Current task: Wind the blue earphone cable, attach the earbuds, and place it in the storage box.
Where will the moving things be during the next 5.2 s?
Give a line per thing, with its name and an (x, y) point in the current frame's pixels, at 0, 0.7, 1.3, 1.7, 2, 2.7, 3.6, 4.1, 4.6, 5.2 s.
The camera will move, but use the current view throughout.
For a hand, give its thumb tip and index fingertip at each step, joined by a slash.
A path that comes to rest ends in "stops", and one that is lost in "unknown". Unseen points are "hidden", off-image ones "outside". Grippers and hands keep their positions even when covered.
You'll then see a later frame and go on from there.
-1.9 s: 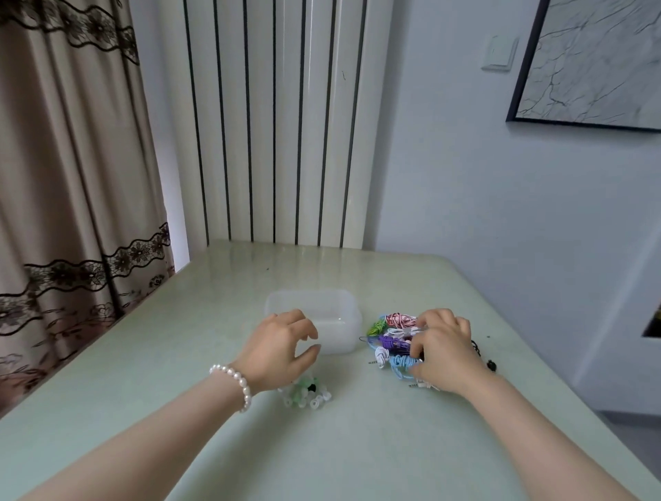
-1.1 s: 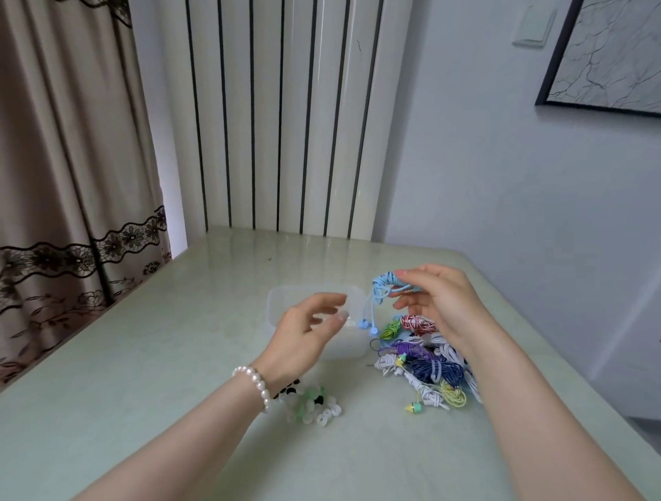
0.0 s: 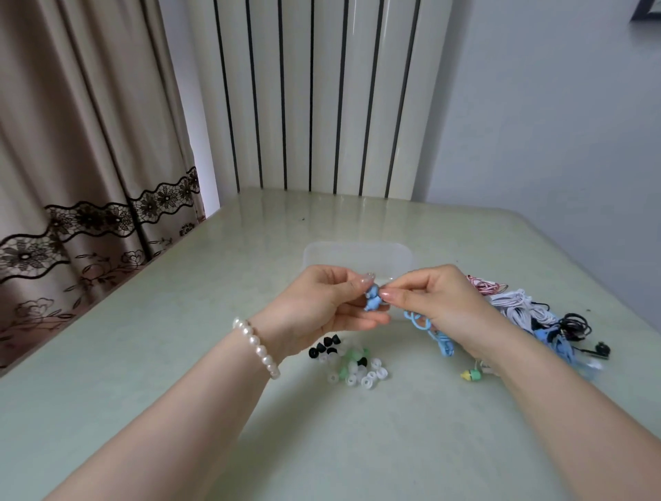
light blue earphones: (426, 329) (428, 346) (413, 329) (414, 332) (412, 328) (413, 336) (415, 324) (419, 327) (413, 327) (413, 337)
translucent silicone ear tip: hidden (334, 362) (373, 292) (368, 297) (376, 295) (375, 297) (381, 285) (378, 286) (373, 291) (378, 300)
left hand: (372, 279)/(381, 293) (339, 373)/(346, 353) (364, 301)/(370, 288) (361, 299)/(370, 293) (370, 302)/(382, 293) (371, 305)/(379, 300) (373, 292)/(381, 285) (373, 297)/(378, 289) (368, 297)/(370, 289) (377, 305)/(374, 297)
right hand: (379, 292)/(375, 294) (389, 314)/(393, 319) (394, 286)/(392, 294) (397, 286)/(396, 294) (391, 283)/(392, 293) (382, 297)/(380, 288) (389, 278)/(385, 274) (385, 284)/(389, 275) (382, 290)/(381, 283) (382, 297)/(386, 291)

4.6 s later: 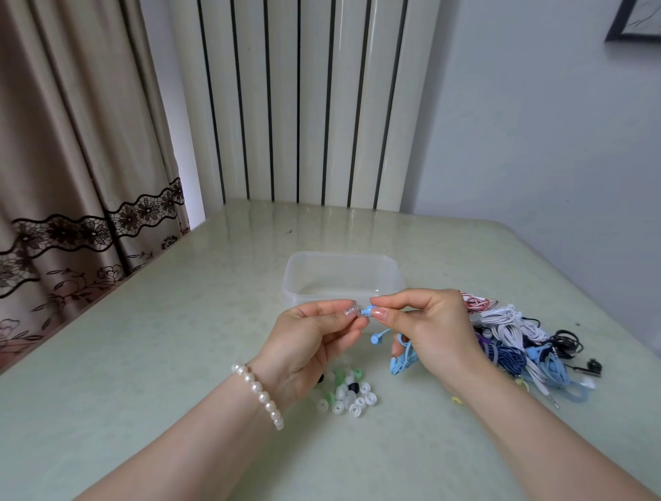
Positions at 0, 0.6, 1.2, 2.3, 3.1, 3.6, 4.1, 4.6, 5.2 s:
light blue earphones: (403, 351) (403, 361) (413, 352) (401, 357) (415, 379) (419, 385) (397, 384) (402, 362) (402, 360)
translucent silicone ear tip: (360, 311) (366, 321) (374, 303) (400, 303) (405, 308) (411, 307) (411, 304) (412, 301) (402, 306)
translucent silicone ear tip: hidden hidden hidden hidden (330, 373) (374, 331) (376, 327) (372, 320) (367, 324)
left hand: (355, 318)/(357, 309) (365, 326)/(362, 317) (362, 312)/(366, 303) (328, 347)/(343, 345) (325, 371)/(335, 370) (370, 331)/(371, 324) (376, 332)/(383, 327) (365, 328)/(376, 317) (365, 328)/(369, 323)
right hand: (369, 311)/(369, 303) (370, 317)/(374, 312) (384, 303)/(384, 297) (403, 327)/(375, 296) (395, 344)/(384, 308) (407, 333)/(390, 303) (383, 330)/(377, 311) (388, 318)/(388, 297) (375, 322)/(383, 304)

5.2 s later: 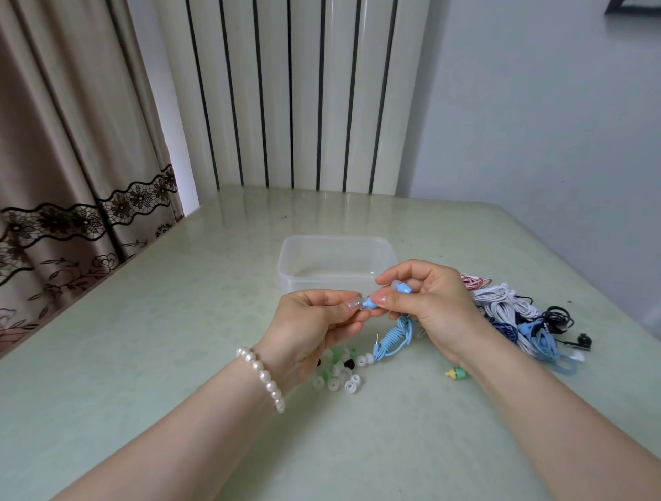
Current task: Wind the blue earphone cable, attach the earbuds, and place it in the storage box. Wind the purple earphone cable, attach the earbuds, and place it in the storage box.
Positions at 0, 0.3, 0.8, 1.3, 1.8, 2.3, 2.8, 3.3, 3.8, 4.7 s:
light blue earphones: (395, 335) (393, 332) (388, 332) (393, 329) (407, 306) (369, 221) (328, 272) (337, 273) stops
purple earphones: hidden hidden (446, 309) (446, 309) (446, 309) (446, 309) (446, 309) (446, 309) (450, 295) (410, 285)
translucent silicone ear tip: (396, 284) (392, 287) (386, 288) (395, 275) (420, 244) hidden hidden hidden hidden hidden
translucent silicone ear tip: (362, 304) (363, 303) (363, 302) (368, 294) (387, 260) (351, 177) hidden hidden hidden hidden
left hand: (359, 308)/(363, 302) (360, 308)/(363, 302) (360, 308)/(361, 302) (363, 301)/(370, 297) (336, 273)/(342, 276) (311, 274)/(317, 267) (303, 272)/(308, 266) (352, 305)/(358, 302) (352, 321)/(362, 317) (371, 306)/(387, 298)
right hand: (369, 301)/(376, 283) (370, 300)/(375, 284) (365, 298)/(370, 286) (373, 282)/(377, 272) (395, 249)/(402, 237) (361, 168)/(368, 160) (314, 259)/(317, 245) (422, 256)/(420, 245) (437, 297)/(434, 284) (397, 295)/(410, 251)

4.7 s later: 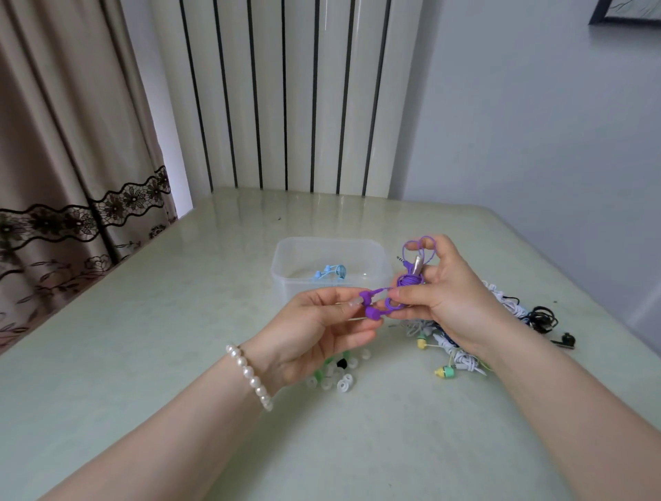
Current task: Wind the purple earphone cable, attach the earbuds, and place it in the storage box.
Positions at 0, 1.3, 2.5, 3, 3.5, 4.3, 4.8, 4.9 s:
purple earphones: (401, 286) (413, 354) (398, 357) (397, 356) (397, 341) (389, 340) stops
translucent silicone ear tip: hidden hidden (328, 356) (328, 337) (368, 314) (370, 303) stops
left hand: (363, 307)/(379, 299) (314, 323)/(321, 319) (324, 352)/(330, 354) (324, 334)/(329, 329) (362, 320)/(361, 314) (366, 310)/(369, 303) stops
right hand: (388, 296)/(401, 253) (392, 321)/(394, 319) (372, 334)/(373, 331) (371, 331)/(372, 326) (377, 311)/(378, 307) (380, 301)/(377, 297) (379, 304)/(379, 299) (375, 304)/(379, 299)

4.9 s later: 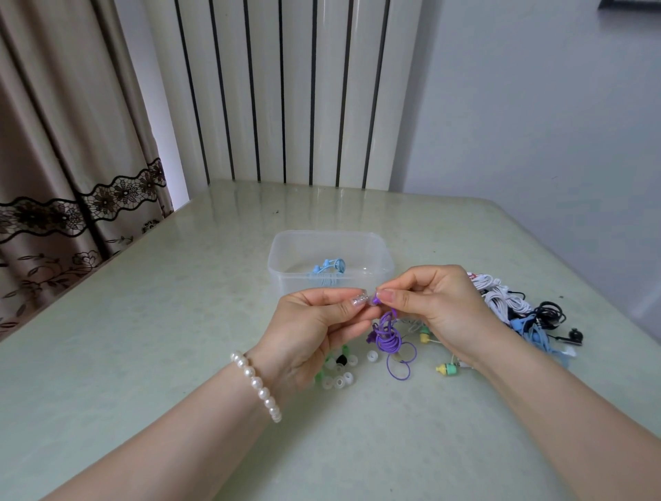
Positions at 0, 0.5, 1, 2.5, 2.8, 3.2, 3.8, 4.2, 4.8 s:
translucent silicone ear tip: (370, 301) (370, 296) (371, 295) (377, 287) (374, 278) (370, 279) stops
left hand: (367, 306)/(370, 299) (367, 306)/(373, 300) (370, 304)/(377, 295) (372, 297)/(378, 286) (366, 291)/(373, 280) (365, 286)/(381, 280) (372, 294)/(378, 291) (368, 286)/(376, 284) (370, 286)/(369, 278)
right hand: (375, 301)/(379, 295) (371, 294)/(376, 289) (369, 290)/(377, 286) (372, 287)/(377, 281) (383, 277)/(376, 277) (378, 278)/(366, 278) (377, 284)/(363, 291) (373, 279)/(365, 288) (378, 280)/(370, 287)

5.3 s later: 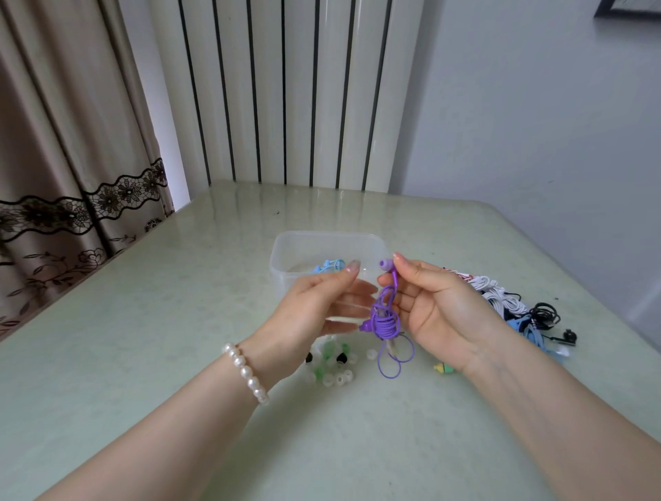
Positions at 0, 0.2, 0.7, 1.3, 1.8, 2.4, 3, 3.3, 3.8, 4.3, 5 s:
purple earphones: (386, 323) (403, 313) (398, 324) (398, 318) (410, 319) (400, 322) (391, 326) (392, 327) (391, 329) (389, 330) (385, 325)
translucent silicone ear tip: (385, 264) (403, 255) hidden hidden hidden hidden hidden hidden hidden hidden hidden
translucent silicone ear tip: hidden hidden hidden hidden (338, 364) (347, 304) (361, 294) (361, 296) (360, 297) (360, 296) (368, 279)
left hand: (366, 268)/(379, 292) (383, 308)/(393, 307) (370, 299)/(377, 304) (348, 322)/(342, 319) (340, 366)/(360, 361) (345, 306)/(343, 303) (359, 305)/(361, 295) (361, 306)/(363, 298) (358, 307)/(361, 297) (360, 306)/(365, 296) (359, 290)/(366, 281)
right hand: (391, 262)/(380, 269) (405, 251)/(398, 257) (372, 293)/(366, 282) (374, 273)/(367, 281) (391, 270)/(384, 285) (384, 269)/(374, 278) (371, 280)/(362, 281) (370, 284)/(359, 282) (367, 289)/(358, 288) (363, 289)/(356, 288) (371, 276)/(360, 278)

